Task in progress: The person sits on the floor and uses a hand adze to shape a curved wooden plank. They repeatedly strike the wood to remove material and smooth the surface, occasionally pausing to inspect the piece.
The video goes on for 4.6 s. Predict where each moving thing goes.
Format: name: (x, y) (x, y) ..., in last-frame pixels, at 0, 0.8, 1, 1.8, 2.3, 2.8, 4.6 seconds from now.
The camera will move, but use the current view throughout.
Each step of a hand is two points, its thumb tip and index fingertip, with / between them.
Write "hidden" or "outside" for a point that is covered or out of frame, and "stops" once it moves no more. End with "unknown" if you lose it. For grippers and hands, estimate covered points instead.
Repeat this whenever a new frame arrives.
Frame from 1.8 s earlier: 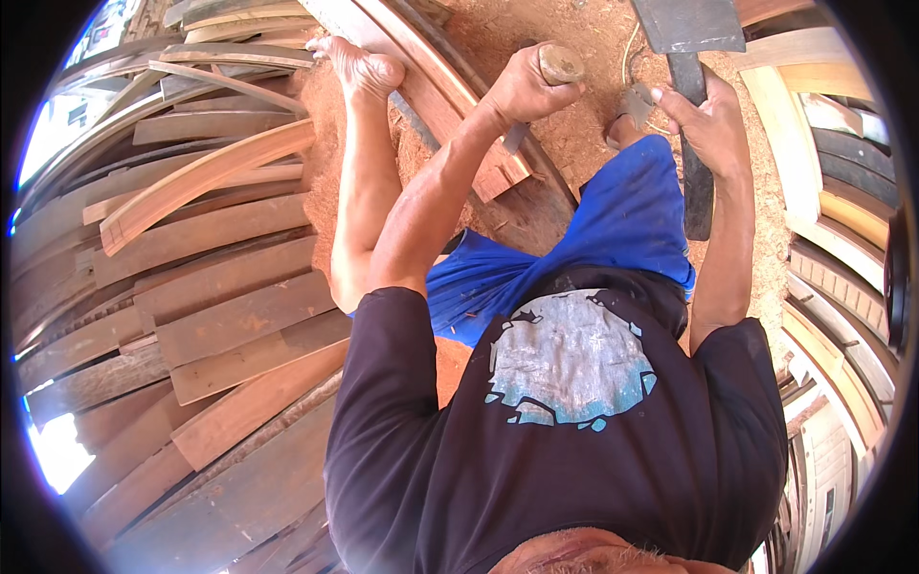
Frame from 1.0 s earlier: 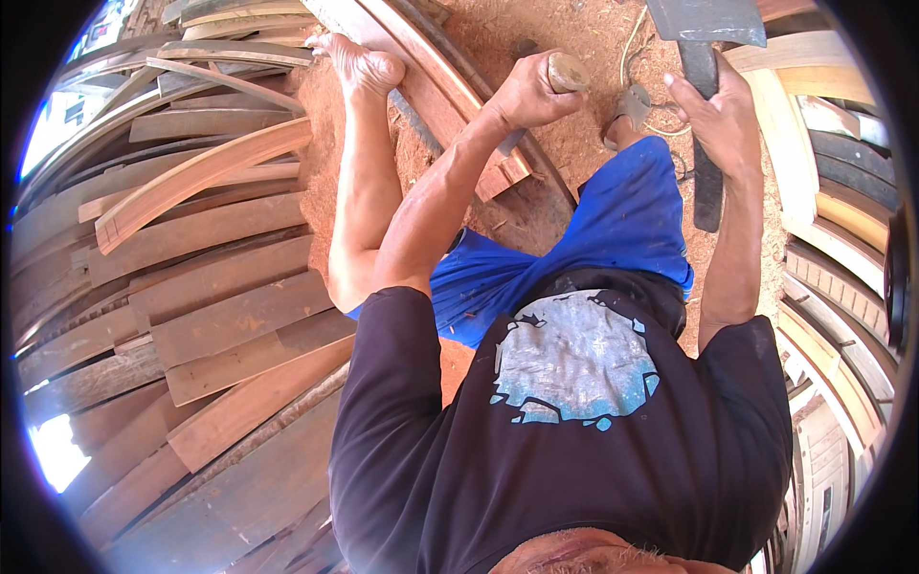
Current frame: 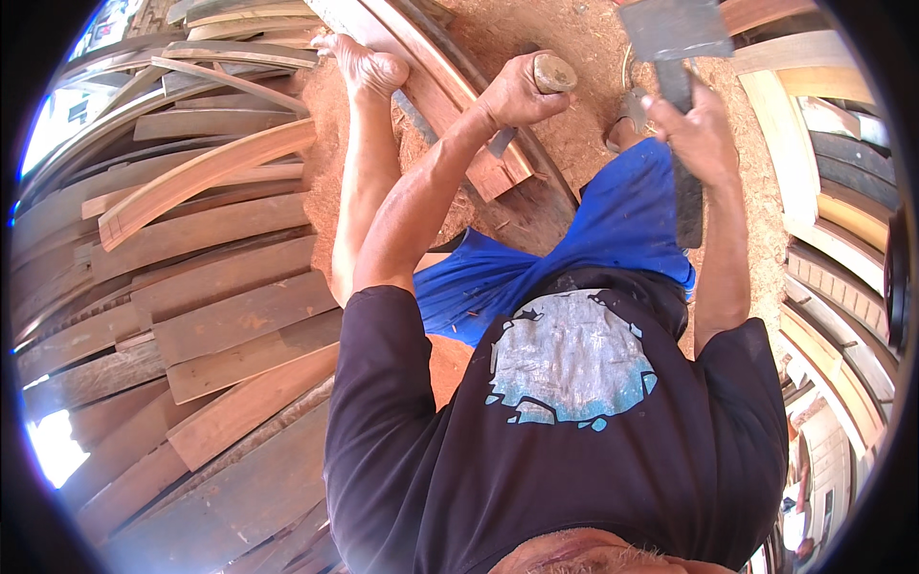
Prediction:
hatchet with dark steel head and black handle: (673, 80) (748, 63) (599, 92) (766, 57) (742, 41) (636, 70) (538, 245)
chisel with round wooden handle: (536, 93) (551, 101) (526, 111) (518, 102) (531, 108) (526, 108) (428, 144)
left hand: (572, 98)/(563, 85) (583, 110)/(577, 91) (568, 115)/(562, 96) (555, 106)/(547, 91) (562, 118)/(563, 99) (556, 114)/(552, 96) (455, 119)/(438, 121)
right hand: (644, 98)/(652, 85) (708, 43)/(721, 51) (604, 112)/(623, 111) (720, 44)/(729, 44) (699, 28)/(704, 37) (604, 100)/(617, 100) (524, 258)/(522, 235)

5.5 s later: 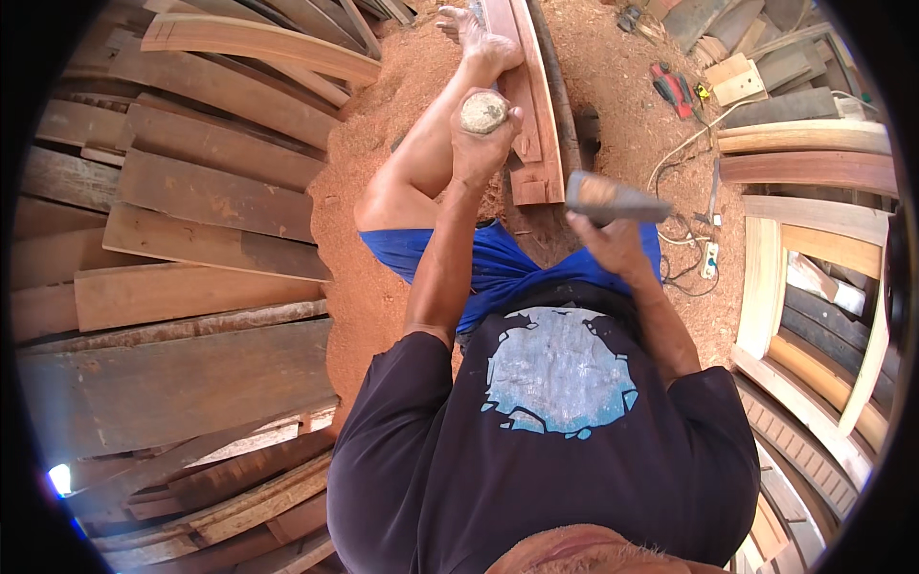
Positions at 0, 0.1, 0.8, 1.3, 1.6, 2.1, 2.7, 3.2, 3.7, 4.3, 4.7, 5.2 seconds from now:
hatchet with dark steel head and black handle: (610, 204) (638, 166) (772, 163) (748, 102) (570, 116) (730, 82) (683, 105) (620, 76) (661, 99) (621, 163) (737, 212) (771, 218)
chisel with round wooden handle: (487, 119) (485, 125) (506, 128) (521, 142) (490, 133) (528, 132) (508, 117) (537, 134) (505, 129) (495, 118) (613, 127) (613, 139)
left hand: (518, 114)/(505, 109) (519, 121)/(505, 119) (534, 128)/(524, 121) (552, 146)/(540, 139) (529, 130)/(518, 126) (559, 137)/(546, 134) (540, 113)/(526, 112) (567, 133)/(555, 128) (533, 125)/(521, 125) (536, 105)/(516, 99) (650, 141)/(634, 123) (640, 159)/(634, 145)
right hand: (573, 218)/(579, 202) (599, 186)/(608, 172) (708, 141)/(727, 121) (665, 81)/(668, 71) (588, 164)/(592, 133) (658, 74)/(678, 51) (644, 142)/(651, 99) (612, 127)/(626, 85) (602, 112)/(622, 68) (599, 202)/(606, 163) (711, 199)/(713, 198) (753, 202)/(753, 200)

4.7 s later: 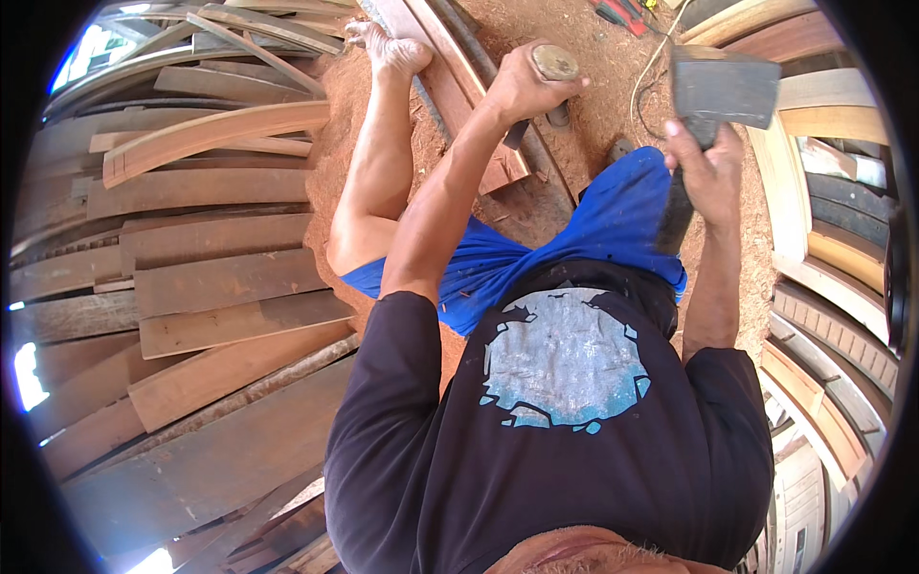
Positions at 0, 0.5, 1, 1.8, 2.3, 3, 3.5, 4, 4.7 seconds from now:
hatchet with dark steel head and black handle: (704, 126) (750, 119) (740, 114) (725, 106) (662, 104) (629, 106) (678, 103) (670, 86) (736, 96)
chisel with round wooden handle: (540, 83) (549, 94) (551, 90) (559, 94) (566, 106) (559, 103) (551, 87) (544, 102) (537, 95)
left hand: (584, 82)/(562, 69) (586, 104)/(575, 90) (586, 95)/(574, 86) (591, 104)/(581, 92) (597, 120)/(595, 101) (582, 116)/(580, 104) (583, 96)/(574, 84) (572, 113)/(568, 98) (569, 104)/(561, 92)
right hand: (667, 123)/(672, 120) (721, 106)/(723, 104) (708, 100)/(712, 97) (693, 93)/(697, 90) (641, 103)/(650, 103) (617, 127)/(626, 122) (650, 107)/(657, 108) (637, 95)/(652, 103) (704, 85)/(709, 85)

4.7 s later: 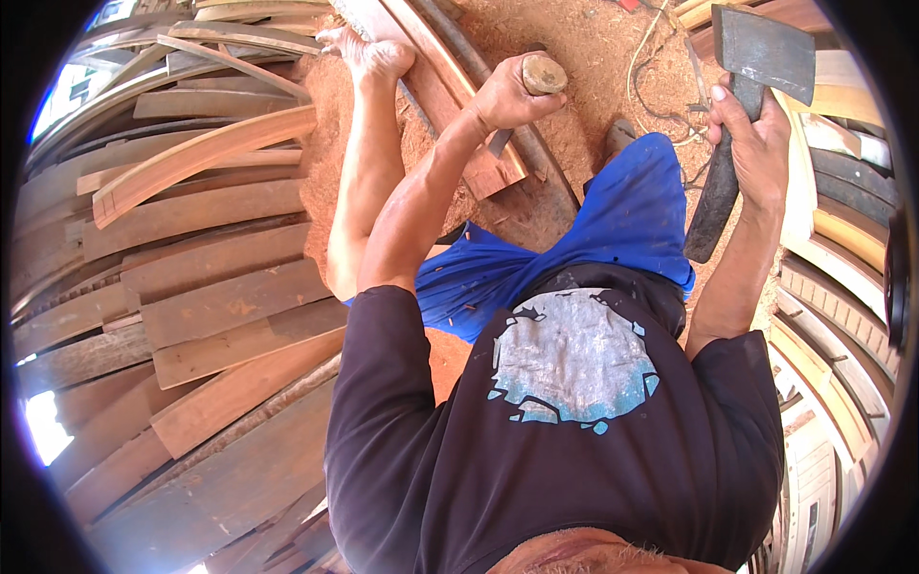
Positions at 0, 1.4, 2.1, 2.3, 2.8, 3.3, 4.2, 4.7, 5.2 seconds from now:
hatchet with dark steel head and black handle: (747, 98) (623, 97) (611, 121) (617, 124) (597, 118) (668, 103) (668, 81) (678, 70) (624, 115)
chisel with round wooden handle: (528, 95) (531, 118) (615, 186) (618, 185) (602, 189) (527, 88) (533, 102) (537, 108) (488, 82)
left hand: (564, 102)/(555, 89) (551, 133)/(553, 117) (629, 218)/(640, 180) (533, 201)/(515, 145) (603, 214)/(625, 173) (566, 91)/(551, 75) (562, 115)/(560, 95) (566, 117)/(563, 97) (527, 81)/(512, 68)
right hand: (713, 85)/(717, 83) (611, 113)/(624, 107) (605, 157)/(600, 143) (605, 147)/(604, 142) (591, 149)/(579, 139) (644, 102)/(644, 111) (632, 81)/(642, 84) (629, 79)/(637, 81) (603, 131)/(607, 118)

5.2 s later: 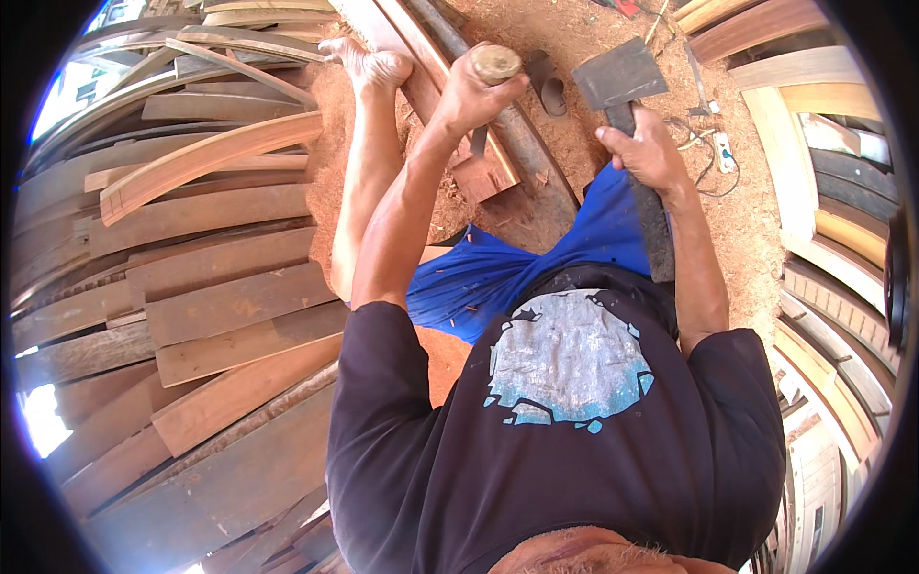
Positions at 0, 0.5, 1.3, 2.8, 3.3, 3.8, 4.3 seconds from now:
hatchet with dark steel head and black handle: (622, 115) (708, 91) (660, 79) (675, 82) (607, 94) (608, 100) (584, 99)
chisel with round wooden handle: (490, 85) (532, 93) (526, 96) (521, 91) (539, 104) (525, 109) (523, 116)
left hand: (527, 83)/(513, 71) (567, 99)/(557, 85) (561, 102)/(552, 88) (557, 94)/(548, 80) (567, 109)/(560, 91) (554, 121)/(550, 103) (550, 124)/(546, 103)
right hand: (602, 131)/(606, 119) (673, 85)/(679, 83) (630, 82)/(638, 81) (645, 82)/(652, 80) (607, 100)/(618, 91) (600, 124)/(604, 109) (591, 113)/(599, 101)

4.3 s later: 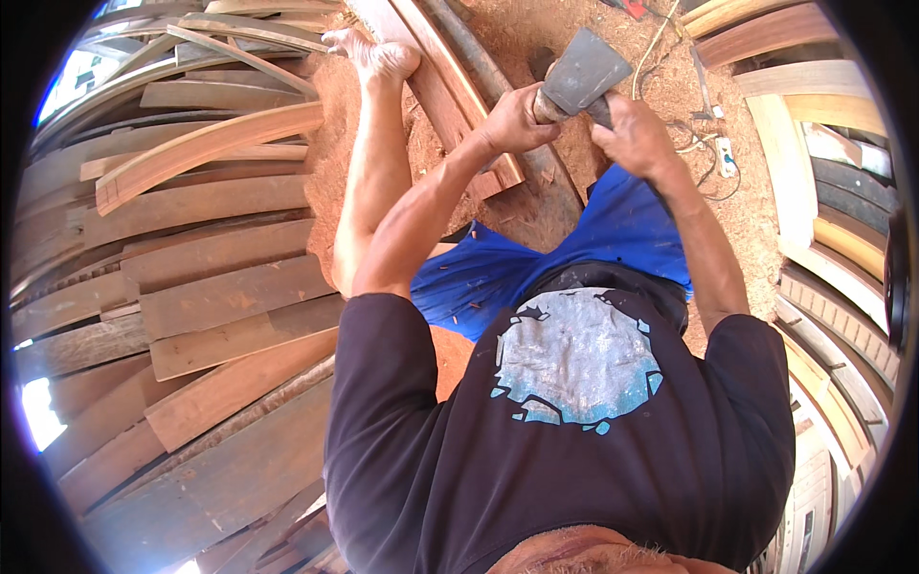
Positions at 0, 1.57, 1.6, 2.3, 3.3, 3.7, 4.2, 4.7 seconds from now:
hatchet with dark steel head and black handle: (595, 100) (618, 158) (617, 158) (646, 149) (565, 114) (576, 222) (562, 216) (564, 202)
chisel with round wooden handle: (533, 115) (629, 206) (629, 206) (650, 202) (426, 119) (415, 84) (415, 96) (434, 85)
left hand: (560, 124)/(556, 103) (516, 205)/(491, 171) (519, 203)/(495, 169) (489, 151)/(461, 160) (469, 105)/(446, 103) (435, 61)/(408, 61) (436, 76)/(419, 76) (450, 65)/(442, 67)
right hand: (602, 115)/(609, 103) (613, 179)/(613, 174) (614, 179)/(614, 174) (638, 169)/(634, 163) (528, 143)/(536, 133) (518, 233)/(533, 217) (509, 228)/(526, 211) (507, 215)/(515, 202)

